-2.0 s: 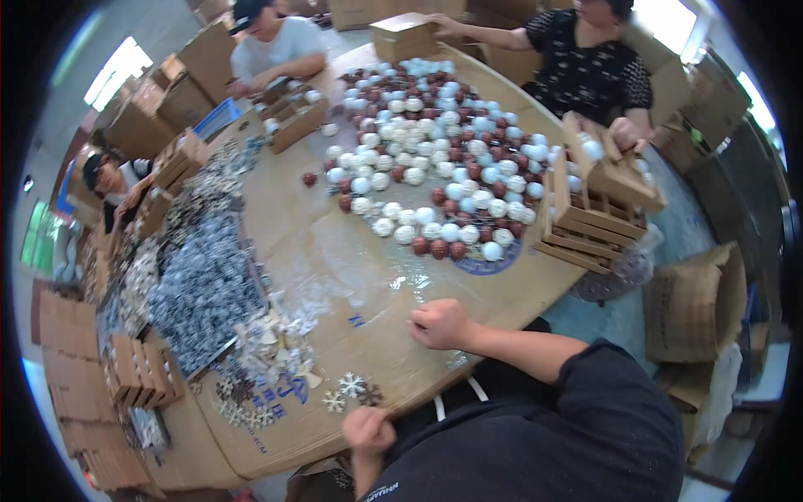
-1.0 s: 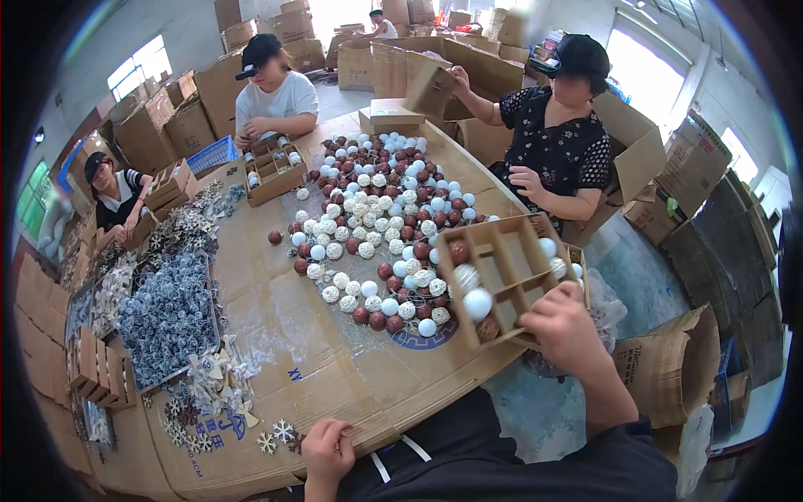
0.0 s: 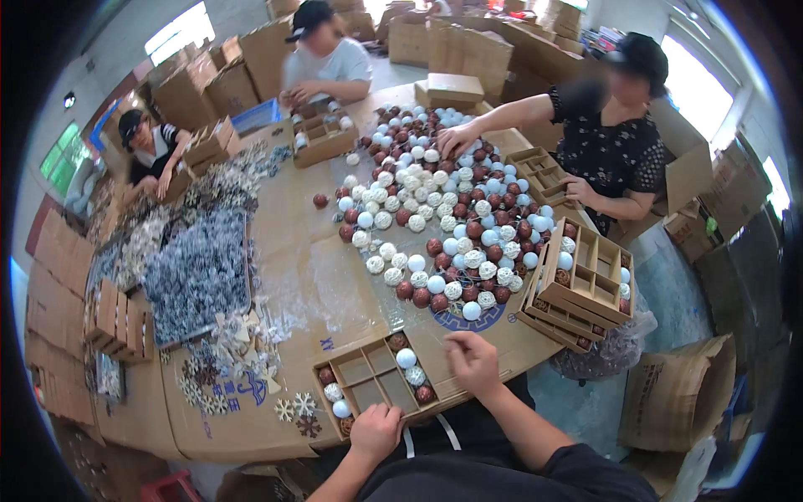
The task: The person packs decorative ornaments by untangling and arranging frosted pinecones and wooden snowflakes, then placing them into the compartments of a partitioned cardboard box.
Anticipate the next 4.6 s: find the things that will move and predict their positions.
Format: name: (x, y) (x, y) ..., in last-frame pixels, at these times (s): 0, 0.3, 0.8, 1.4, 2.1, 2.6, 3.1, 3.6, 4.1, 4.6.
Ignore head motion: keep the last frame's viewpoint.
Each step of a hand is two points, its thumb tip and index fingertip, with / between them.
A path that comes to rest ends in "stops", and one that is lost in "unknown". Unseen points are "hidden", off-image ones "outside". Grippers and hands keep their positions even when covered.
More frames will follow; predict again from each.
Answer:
partitioned cardboard box with ball ornaments: (374, 380) (389, 367) (376, 371) stops
bunch of wooden snowflakes: (299, 412) (299, 412) (296, 402) (283, 405) (253, 420) (298, 411) (313, 381) (332, 391) (359, 395) (357, 405)
left hand: (401, 421)/(396, 418) (413, 402)/(407, 404) (321, 410)/(308, 399) (268, 417)/(276, 417) (239, 407)/(214, 388) (315, 412)/(305, 357) (346, 399)/(299, 342) (316, 394)/(353, 371) (344, 404)/(351, 408) (337, 417)/(331, 414)
right hand: (448, 345)/(446, 340) (458, 343)/(455, 339) (463, 340)/(458, 338) (333, 393)/(335, 389) (288, 389)/(300, 403) (300, 359)/(306, 381) (351, 306)/(348, 330) (383, 303)/(382, 330) (429, 326)/(426, 347) (394, 389)/(391, 380)

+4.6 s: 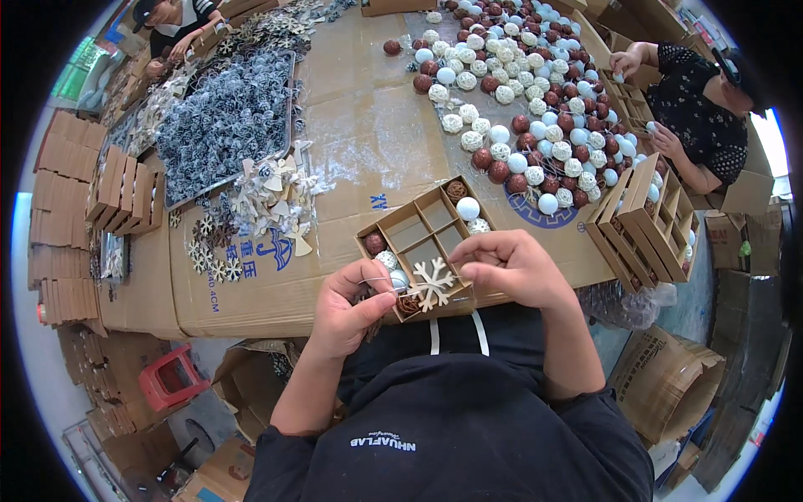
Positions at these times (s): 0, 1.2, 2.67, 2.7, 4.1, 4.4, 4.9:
bunch of wooden snowflakes: (420, 287) (395, 306) (433, 287) (432, 288) (434, 299) (434, 291) (433, 333)
left hand: (392, 300)/(384, 296) (366, 321)/(363, 302) (413, 337)/(432, 281) (415, 337)/(431, 281) (415, 343)/(433, 273) (389, 300)/(413, 246) (434, 307)/(443, 251)
right hand: (464, 274)/(458, 263) (444, 284)/(444, 283) (459, 270)/(455, 277) (460, 270)/(455, 276) (459, 281)/(457, 295) (489, 257)/(484, 271) (448, 330)/(450, 324)

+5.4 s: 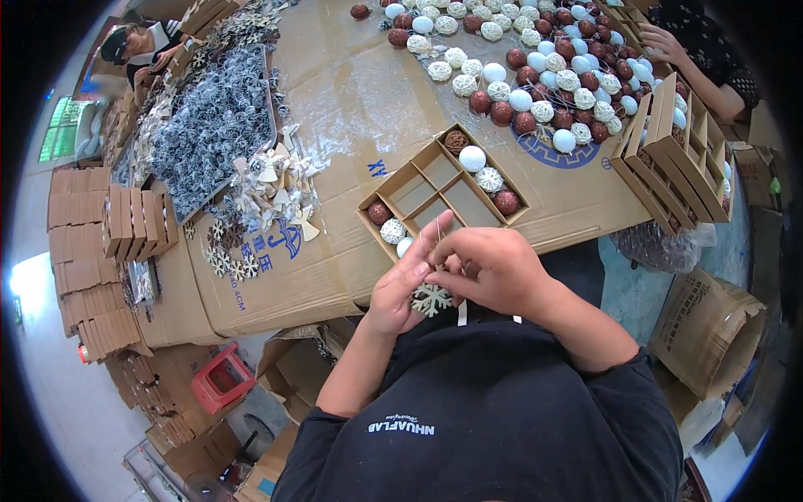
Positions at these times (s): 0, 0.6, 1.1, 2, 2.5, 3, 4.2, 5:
bunch of wooden snowflakes: (432, 296) (429, 301) (383, 311) (298, 260) (294, 255) (280, 265) (491, 219) (431, 273)
left hand: (419, 264)/(450, 218) (425, 295)/(442, 225) (369, 285)/(428, 268) (296, 249)/(287, 246) (294, 246)/(261, 238) (282, 253)/(258, 251) (508, 220)/(497, 149) (464, 272)/(441, 206)
right hand: (438, 275)/(447, 265) (448, 243)/(437, 222) (392, 246)/(390, 237) (244, 260)/(248, 254) (194, 274)/(201, 275) (232, 239)/(240, 247) (569, 189)/(549, 194) (457, 216)/(436, 236)

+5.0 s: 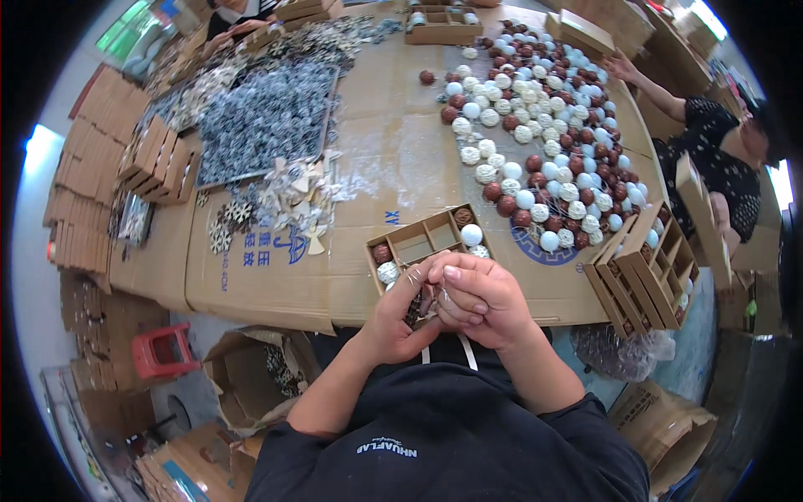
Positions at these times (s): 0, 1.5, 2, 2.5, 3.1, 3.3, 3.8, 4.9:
bunch of wooden snowflakes: (419, 307) (457, 332) (449, 293) (389, 286) (413, 241) (410, 244) (398, 257) (408, 247)
left hand: (441, 319)/(441, 260) (455, 294)/(490, 297) (439, 252)/(453, 261) (369, 265)/(390, 256) (344, 318)/(349, 299) (381, 317)/(368, 293) (388, 278)/(388, 249) (413, 264)/(399, 253)
right hand: (454, 269)/(435, 278) (509, 294)/(491, 300) (445, 320)/(457, 301) (407, 292)/(409, 273) (426, 232)/(435, 233) (425, 234)/(433, 234) (412, 244)/(413, 243) (540, 214)/(548, 204)

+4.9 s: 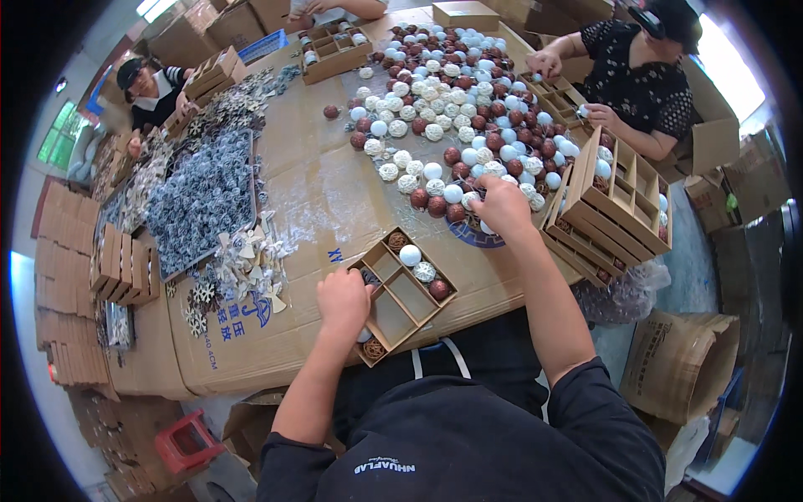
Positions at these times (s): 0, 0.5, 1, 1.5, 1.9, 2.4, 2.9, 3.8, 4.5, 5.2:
bunch of frosted pinecones: hidden hidden hidden (225, 233) (211, 251) (188, 211) (213, 199) (181, 189) (178, 218) (214, 266)
left hand: (373, 290)/(356, 284) (367, 289)/(364, 283) (211, 220)/(208, 222) (228, 230)/(217, 232) (209, 232)/(210, 237) (174, 186)/(175, 185) (219, 182)/(203, 191) (181, 159)/(174, 168) (186, 199)/(178, 207) (170, 241)/(182, 246)
right hand: (476, 201)/(482, 188) (460, 200)/(465, 184) (434, 250)/(436, 250) (436, 246)/(437, 245) (437, 244)/(438, 244) (433, 247)/(435, 247) (430, 247)/(433, 247) (431, 243)/(434, 243) (429, 243)/(434, 243) (407, 249)/(409, 244)

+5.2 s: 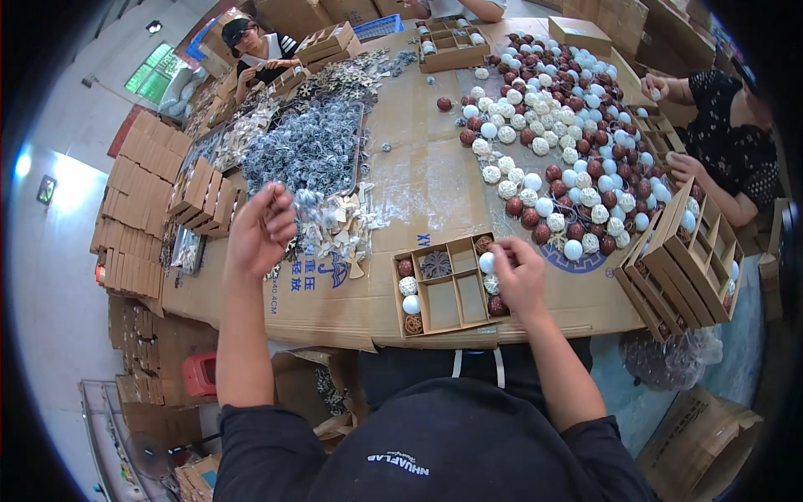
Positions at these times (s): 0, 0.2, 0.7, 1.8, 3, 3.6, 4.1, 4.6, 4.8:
bunch of frosted pinecones: (305, 220) (354, 254) (388, 271) (402, 306) (321, 298) (329, 296) (325, 297) (320, 295) (330, 309)
pair of frosted pinecones: (386, 147) (386, 147) (386, 147) (386, 147) (393, 149) (383, 132) (375, 118) (407, 139) (426, 202)
left hand: (267, 187)/(278, 194) (291, 228)/(312, 228) (335, 255)/(387, 231) (399, 307)/(399, 308) (349, 304)/(324, 284) (353, 303)/(330, 281) (350, 301)/(330, 280) (338, 300)/(327, 284) (318, 306)/(325, 294)
right hand: (491, 251)/(494, 248) (399, 291)/(416, 238) (487, 265)/(478, 266) (409, 300)/(417, 292) (407, 139)/(408, 130) (396, 103)/(397, 94) (371, 103)/(377, 107) (398, 128)/(402, 125) (427, 179)/(432, 177)

